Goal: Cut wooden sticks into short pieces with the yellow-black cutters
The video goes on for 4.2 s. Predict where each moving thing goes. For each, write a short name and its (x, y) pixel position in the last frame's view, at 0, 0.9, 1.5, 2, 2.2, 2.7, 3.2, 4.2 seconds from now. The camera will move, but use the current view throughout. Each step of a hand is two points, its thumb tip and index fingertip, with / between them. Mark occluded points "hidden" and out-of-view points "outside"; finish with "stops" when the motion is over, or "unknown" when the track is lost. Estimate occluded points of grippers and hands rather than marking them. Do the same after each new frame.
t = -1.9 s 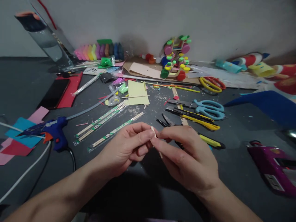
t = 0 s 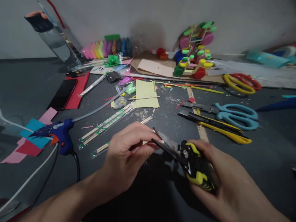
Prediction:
yellow-black cutters: (193, 164) (203, 163) (198, 167) (199, 167) (200, 167) (202, 169) (205, 166) (196, 144)
longer wooden stick: (156, 142) (164, 145) (159, 144) (159, 146) (159, 144) (161, 150) (168, 151) (159, 152)
left hand: (155, 141)/(163, 144) (161, 145)/(169, 151) (158, 144)/(166, 155) (160, 144)/(166, 159) (161, 145)/(161, 162) (164, 148)/(162, 166) (166, 149)/(174, 163) (162, 142)/(163, 143)
right hand: (193, 172)/(184, 152) (193, 166)/(190, 152) (194, 170)/(196, 167) (195, 174)/(189, 160) (198, 172)/(199, 168) (202, 177)/(195, 166) (202, 172)/(199, 166) (194, 156)/(196, 140)

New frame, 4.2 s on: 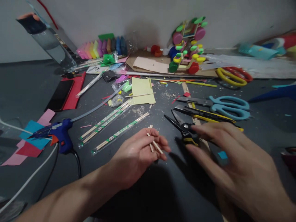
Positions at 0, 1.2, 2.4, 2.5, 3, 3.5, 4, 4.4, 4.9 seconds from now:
yellow-black cutters: (190, 134) (199, 135) stops
longer wooden stick: (155, 144) (162, 157) (171, 160) (172, 164) (181, 154) (187, 166) (188, 165) (188, 163) (183, 157)
short wooden stick piece: (152, 148) (163, 161) (170, 163) (171, 168) (176, 158) (184, 178) (182, 177) (181, 175) hidden
left hand: (158, 135)/(159, 135) (154, 130)/(178, 137) (171, 146)/(174, 162) (176, 150)/(169, 170) (184, 163)/(177, 180) (189, 186)/(184, 195) (189, 182)/(183, 191) (186, 177)/(180, 196) (164, 166)/(163, 172)
right hand: (188, 146)/(190, 130) (167, 161)/(162, 159) (180, 159)/(173, 161) (185, 161)/(177, 163) (190, 152)/(188, 141) (178, 164)/(184, 172) (178, 166)/(185, 173) (179, 165)/(185, 172) (170, 160)/(174, 165)

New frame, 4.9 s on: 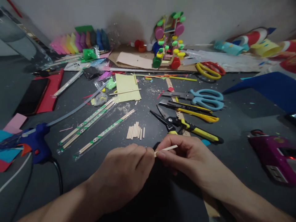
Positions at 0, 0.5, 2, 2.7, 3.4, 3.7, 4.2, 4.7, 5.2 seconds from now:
longer wooden stick: (166, 149) (169, 151) (168, 151) (158, 138) (168, 151) (168, 153) (166, 149) (165, 147) (161, 144)
short wooden stick piece: hidden hidden hidden (154, 147) (162, 163) (163, 166) (159, 160) (158, 156) (157, 152)
left hand: (148, 161)/(149, 166) (161, 157)/(157, 172) (163, 157)/(160, 173) (154, 146)/(152, 157) (163, 167)/(162, 176) (161, 167)/(159, 181) (161, 164)/(160, 175) (162, 159)/(159, 172) (161, 156)/(158, 164)
right hand: (152, 155)/(158, 158) (157, 153)/(163, 162) (156, 156)/(163, 164) (182, 136)/(179, 129) (156, 154)/(167, 164) (155, 159)/(166, 164) (155, 153)/(164, 162) (154, 150)/(163, 161) (182, 134)/(188, 121)

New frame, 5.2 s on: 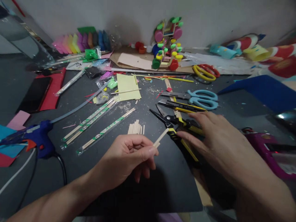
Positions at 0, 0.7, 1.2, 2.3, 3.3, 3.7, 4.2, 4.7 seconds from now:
yellow-black cutters: (180, 126) (181, 135) (190, 156) (184, 156) (176, 152) (176, 155) (177, 156) (179, 157)
longer wooden stick: (160, 138) (152, 125) (152, 124) (153, 128) (146, 121) (149, 125) (150, 128) (150, 128)
short wooden stick piece: (157, 146) (149, 135) (147, 136) (148, 139) hidden hidden hidden hidden
left hand: (160, 149)/(157, 156) (150, 137)/(149, 148) (149, 138)/(145, 150) (152, 142)/(145, 152) (137, 130)/(128, 151) (138, 135)/(132, 153) (142, 135)/(144, 154) (140, 140)/(132, 159)
right hand: (179, 130)/(185, 119) (190, 147)/(183, 125) (197, 170)/(178, 139) (189, 170)/(168, 142) (180, 167)/(164, 140) (178, 167)/(165, 138) (184, 168)/(165, 141) (179, 171)/(166, 141)

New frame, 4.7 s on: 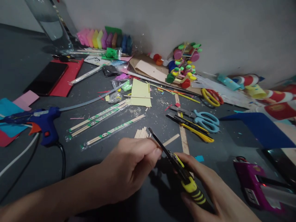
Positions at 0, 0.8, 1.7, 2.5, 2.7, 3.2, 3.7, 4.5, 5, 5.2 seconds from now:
left hand: (157, 151)/(148, 168) (158, 147)/(151, 165) (156, 146)/(144, 163) (157, 148)/(151, 167) (159, 149)/(153, 169) (160, 153)/(155, 172) (158, 150)/(146, 168) (165, 147)/(161, 171) (161, 149)/(151, 168) (160, 150)/(148, 170)
right hand: (182, 187)/(172, 155) (181, 185)/(172, 155) (181, 185)/(175, 154) (180, 191)/(173, 157) (185, 197)/(176, 158) (182, 192)/(177, 155) (180, 186)/(174, 155) (181, 190)/(175, 157) stops

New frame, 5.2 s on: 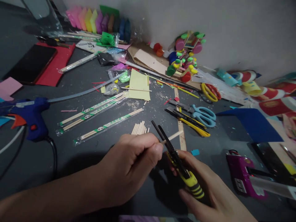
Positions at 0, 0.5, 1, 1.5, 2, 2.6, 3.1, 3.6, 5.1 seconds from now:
yellow-black cutters: (184, 171) (184, 171) (183, 171) (185, 175) (181, 172) (183, 173) (180, 171) (200, 172) (214, 154)
longer wooden stick: (172, 138) (174, 137) (170, 137) (172, 139) (169, 139) (170, 139) (168, 138) (167, 131) (160, 136)
left hand: (161, 144)/(148, 166) (165, 144)/(157, 165) (160, 145)/(151, 161) (162, 146)/(153, 166) (159, 146)/(154, 165) (159, 145)/(149, 164) (157, 143)/(152, 162) (155, 137)/(154, 153) (157, 141)/(159, 150)
right hand: (178, 182)/(174, 151) (179, 184)/(175, 152) (178, 182)/(172, 152) (180, 189)/(174, 153) (182, 183)/(170, 154) (179, 185)/(173, 154) (180, 182)/(170, 153) (193, 183)/(189, 151) (164, 135)/(159, 137)

